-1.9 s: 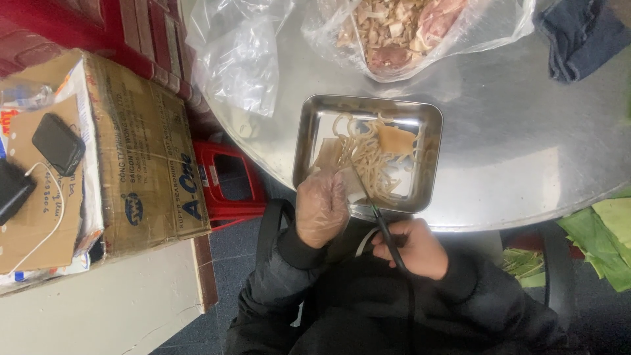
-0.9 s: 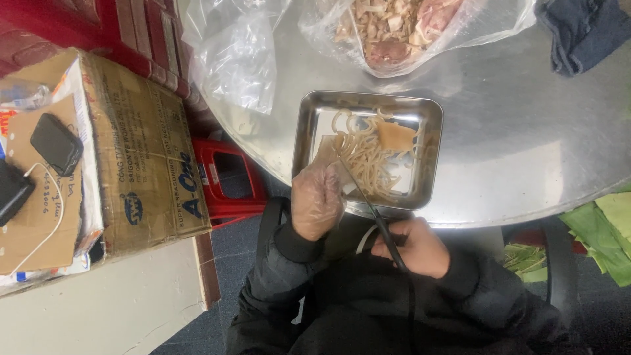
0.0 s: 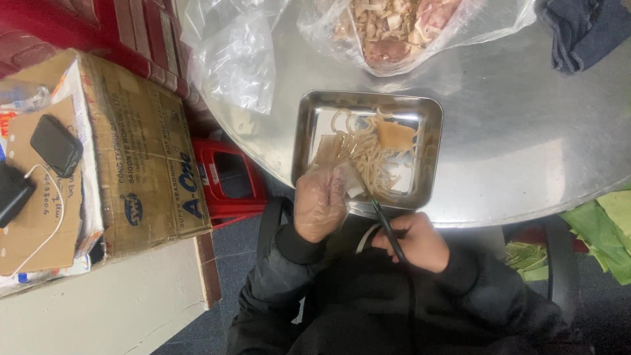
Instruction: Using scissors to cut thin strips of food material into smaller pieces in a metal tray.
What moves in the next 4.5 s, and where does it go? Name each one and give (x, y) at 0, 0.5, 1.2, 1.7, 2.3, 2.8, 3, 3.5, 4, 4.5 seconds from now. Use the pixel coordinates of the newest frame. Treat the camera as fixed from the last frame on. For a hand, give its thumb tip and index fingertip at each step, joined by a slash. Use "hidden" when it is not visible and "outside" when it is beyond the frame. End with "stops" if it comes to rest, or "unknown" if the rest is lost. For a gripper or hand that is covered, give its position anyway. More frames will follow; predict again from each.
left hand: (340, 171)/(339, 186) (343, 162)/(344, 180) (343, 168)/(345, 182) (340, 167)/(342, 179) (346, 176)/(342, 185) (344, 174)/(342, 185) (338, 173)/(339, 175) (331, 175)/(339, 137) (336, 174)/(338, 140) (330, 169)/(335, 185)
right hand: (368, 244)/(380, 248) (367, 252)/(374, 245) (366, 248)/(374, 243) (370, 244)/(381, 247) (365, 244)/(373, 238) (371, 239)/(375, 245) (372, 240)/(377, 242) (366, 250)/(370, 238) (365, 248)/(371, 240) (363, 243)/(375, 247)

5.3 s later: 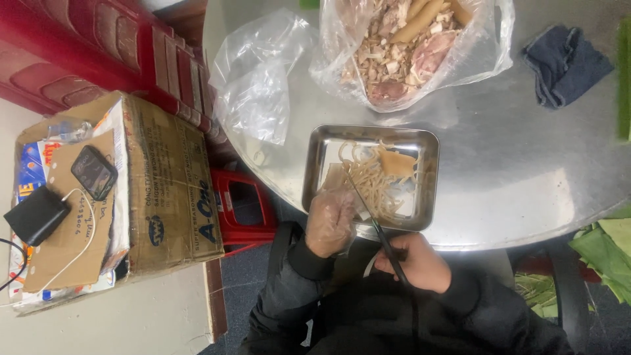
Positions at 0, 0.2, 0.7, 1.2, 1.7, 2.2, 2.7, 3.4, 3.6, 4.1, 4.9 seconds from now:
left hand: (350, 195)/(347, 215) (347, 193)/(364, 202) (344, 193)/(344, 213) (343, 198)/(338, 208) (340, 200)/(339, 205) (339, 197)/(338, 208) (342, 189)/(341, 207) (338, 181)/(343, 198) (341, 177)/(352, 182) (356, 191)/(361, 201) (346, 176)/(361, 186)

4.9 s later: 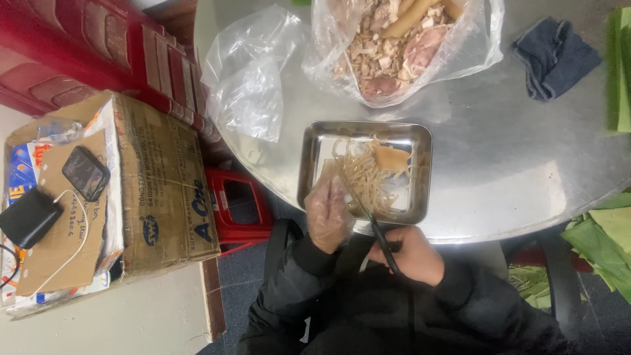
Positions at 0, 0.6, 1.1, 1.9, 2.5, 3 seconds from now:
left hand: (341, 169)/(357, 178) (344, 184)/(347, 168) (344, 186)/(342, 166) (338, 182)/(338, 183) (336, 179)/(332, 174) (337, 179)/(329, 173)
right hand: (363, 253)/(375, 259) (363, 258)/(369, 247) (364, 255)/(373, 252) (365, 256)/(375, 255) (365, 252)/(377, 257) (365, 254)/(380, 259)

